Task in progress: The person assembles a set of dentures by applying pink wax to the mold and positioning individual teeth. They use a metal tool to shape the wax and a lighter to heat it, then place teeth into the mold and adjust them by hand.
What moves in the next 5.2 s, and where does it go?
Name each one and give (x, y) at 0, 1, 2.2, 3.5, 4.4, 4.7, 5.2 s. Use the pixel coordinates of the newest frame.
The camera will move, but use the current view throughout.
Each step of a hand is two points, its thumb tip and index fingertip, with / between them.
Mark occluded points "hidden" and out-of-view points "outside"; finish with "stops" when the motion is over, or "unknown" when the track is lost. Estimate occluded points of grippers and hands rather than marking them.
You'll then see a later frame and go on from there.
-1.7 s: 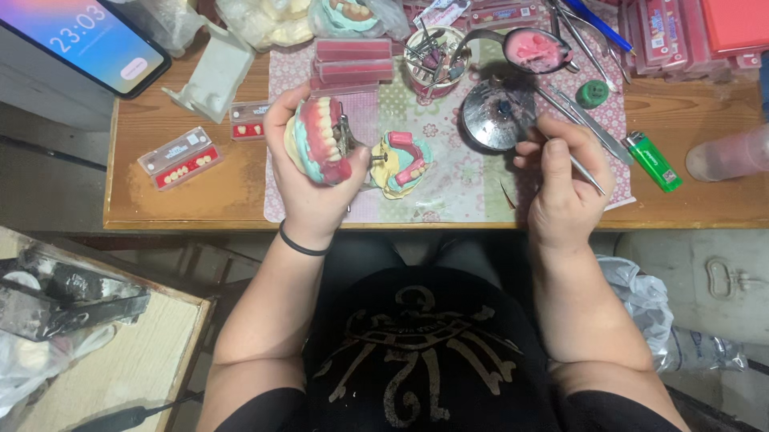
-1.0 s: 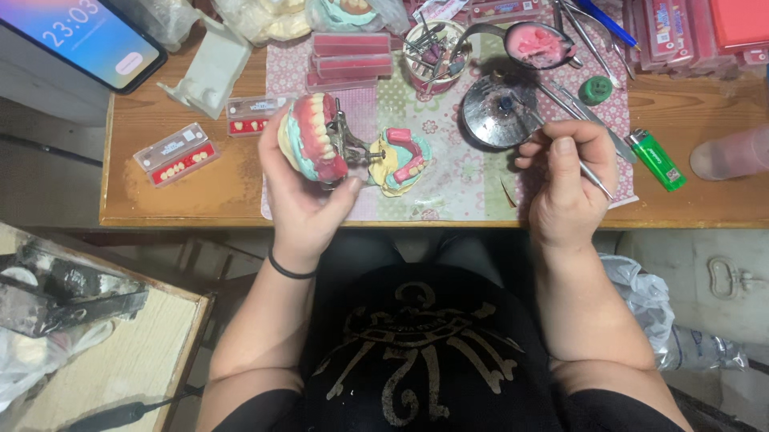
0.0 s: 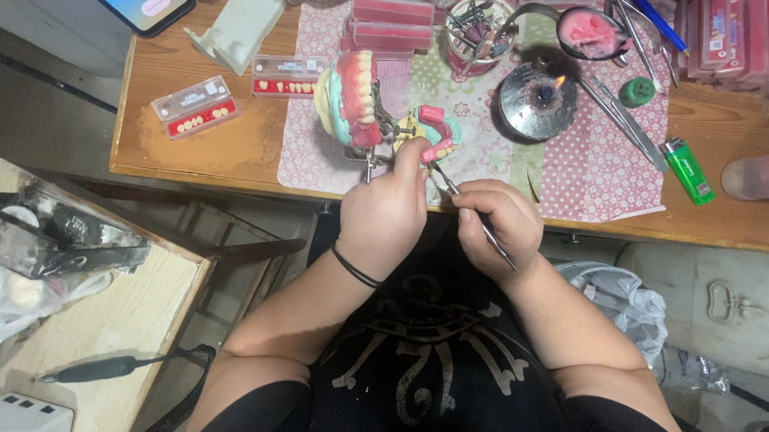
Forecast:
metal wax knife: (473, 216) (471, 214) (445, 147) (523, 169) (606, 132) (624, 123) (608, 142)
left hand: (419, 175)/(424, 147) (421, 174)/(424, 148) (421, 174)/(407, 153) (420, 174)/(414, 161) (400, 205)/(398, 187) (370, 168)/(298, 92) (391, 110)/(377, 73)
right hand: (461, 203)/(452, 202) (448, 192)/(441, 192) (434, 142)/(431, 122) (470, 131)/(474, 132) unknown

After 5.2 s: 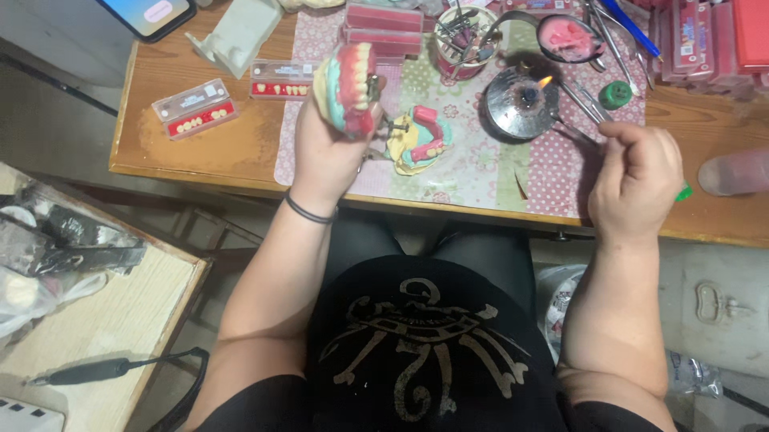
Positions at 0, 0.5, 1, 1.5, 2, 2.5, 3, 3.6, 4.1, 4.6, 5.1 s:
metal wax knife: (589, 138) (577, 148) (552, 154) (552, 154) (552, 154) (552, 154) hidden hidden hidden hidden hidden
rotary grinder handpiece: (87, 372) (87, 372) (87, 372) (87, 372) (87, 372) (87, 372) (87, 372) (145, 184) (225, 156) (262, 200) (274, 232)
single artificial tooth: hidden hidden hidden hidden hidden hidden (153, 247) hidden hidden (167, 242) (183, 253)
clear case of teeth on a red strip: (284, 80) (284, 80) (284, 80) (263, 89) (268, 92) (210, 111) (234, 131) hidden hidden hidden hidden
left hand: (385, 109)/(371, 74) (369, 155)/(337, 90) (219, 137)/(204, 98) (229, 99)/(234, 78) (259, 100)/(245, 94) (204, 109)/(193, 109) (126, 269)/(136, 256) (78, 228)/(69, 233) (94, 212)/(124, 189) (168, 243)/(165, 234) (188, 254)/(179, 249)
right hand: (618, 135)/(607, 134) (624, 153)/(606, 157) (265, 229)/(272, 187) (246, 172)/(274, 93) (245, 174)/(273, 94) (192, 183)/(231, 108) (168, 251)/(168, 256) (146, 223)/(135, 197) (202, 202)/(196, 186) (208, 237)/(199, 221) (195, 260)/(225, 251)

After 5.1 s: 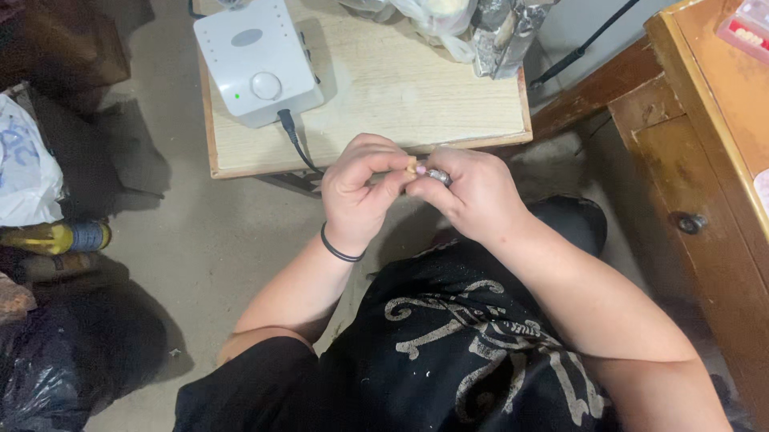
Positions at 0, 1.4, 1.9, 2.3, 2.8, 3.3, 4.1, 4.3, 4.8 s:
rotary grinder handpiece: (440, 176) (473, 170) (472, 169) (476, 170) (474, 174) (467, 172) (476, 170) stops
single artificial tooth: (411, 166) (426, 165) (425, 165) (427, 165) (428, 165) (427, 164) (430, 168) stops
left hand: (414, 168)/(409, 160) (426, 166)/(419, 163) (425, 167)/(421, 167) (427, 165)/(424, 163) (426, 165)/(426, 160) (426, 164)/(426, 161) (428, 166)/(425, 162) (427, 165)/(425, 164) (432, 167)/(431, 162)
right hand: (406, 178)/(430, 179) (422, 175)/(445, 177) (426, 175)/(450, 174) (424, 170)/(447, 181) (426, 171)/(444, 181) (426, 169)/(443, 184) (428, 171)/(448, 177) stops

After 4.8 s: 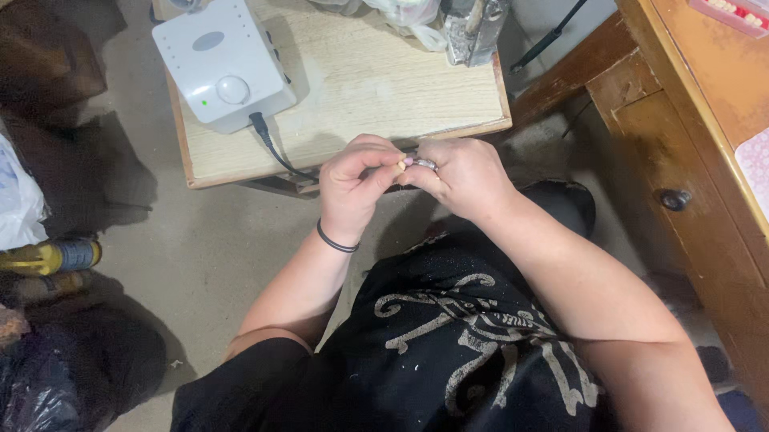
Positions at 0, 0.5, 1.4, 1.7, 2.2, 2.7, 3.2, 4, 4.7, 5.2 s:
rotary grinder handpiece: (428, 164) (427, 165) (424, 167) (424, 166) (425, 166) (445, 150) (421, 154) (322, 89) (251, 244) (251, 244)
left hand: (402, 162)/(400, 157) (401, 162)/(399, 158) (396, 163)/(395, 155) (397, 161)/(396, 154) (396, 160)/(395, 152) (408, 158)/(408, 146) (374, 133)/(377, 130) (284, 119)/(274, 107) (519, 228)/(534, 209) (583, 53)/(562, 61)
right hand: (400, 169)/(426, 169) (402, 163)/(427, 171) (399, 167)/(416, 177) (398, 163)/(417, 175) (401, 164)/(415, 167) (410, 157)/(413, 159) (404, 177)/(417, 154) (316, 108)/(313, 94) (522, 211)/(507, 212) outside

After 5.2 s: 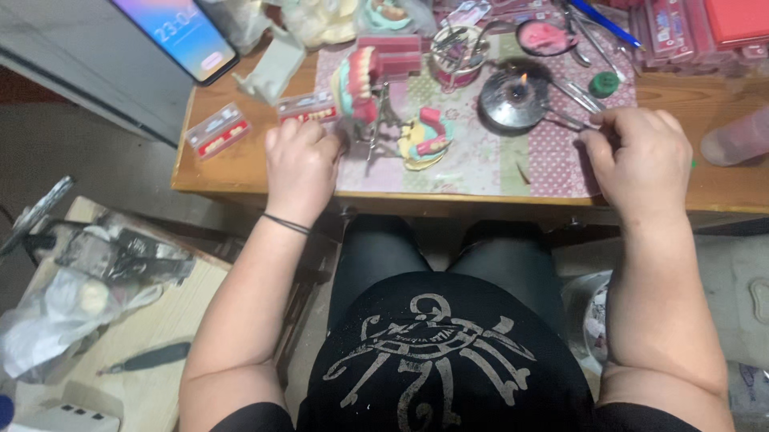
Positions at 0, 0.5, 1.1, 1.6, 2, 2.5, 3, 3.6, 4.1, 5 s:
dental articulator with denture casts: (384, 108) (384, 108) (408, 92) (424, 78) (429, 72) (427, 75) (428, 73) (427, 82) stops
metal wax knife: (579, 124) (600, 124) (585, 119) (607, 96) (599, 90) (604, 84) (596, 83) stops
round metal alcohol burner: (514, 101) (514, 101) (527, 83) (529, 76) stops
left hand: (343, 141)/(335, 148) (318, 125)/(322, 105) (405, 131)/(375, 45) (425, 104)/(381, 38) (426, 94)/(384, 43) (422, 100)/(380, 47) (426, 101)/(383, 48) (424, 109)/(380, 61) stops
right hand: (592, 133)/(601, 126) (586, 145)/(592, 112) (537, 118)/(583, 108) (591, 82)/(582, 88) (610, 76)/(596, 83) (611, 70)/(594, 75) (608, 73)/(598, 81) (614, 76)/(601, 82) stops

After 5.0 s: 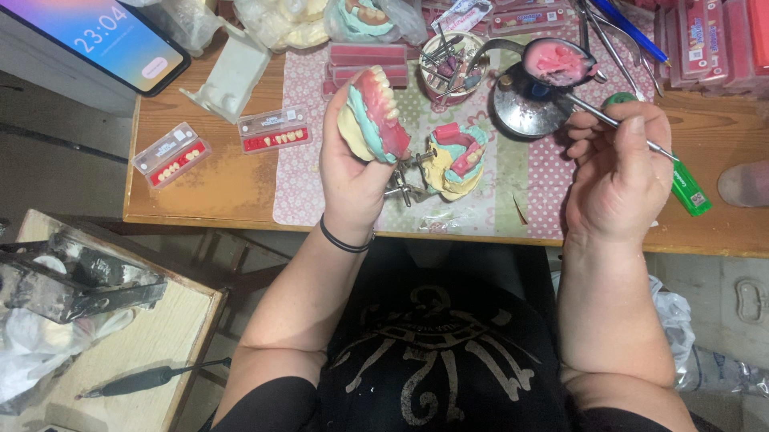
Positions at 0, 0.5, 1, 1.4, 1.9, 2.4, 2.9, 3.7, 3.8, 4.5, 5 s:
metal wax knife: (612, 124) (612, 124) (614, 126) (647, 120) (630, 128) (630, 125) (657, 132) (641, 130) (641, 132) (619, 130) (611, 126)
right hand: (632, 118)/(617, 115) (633, 118)/(617, 116) (636, 118)/(615, 118) (675, 125)/(660, 119) (651, 128)/(638, 123) (649, 129)/(640, 122) (681, 143)/(673, 136) (659, 135)/(655, 128) (653, 138)/(649, 130) (634, 142)/(629, 129) (626, 137)/(618, 127)

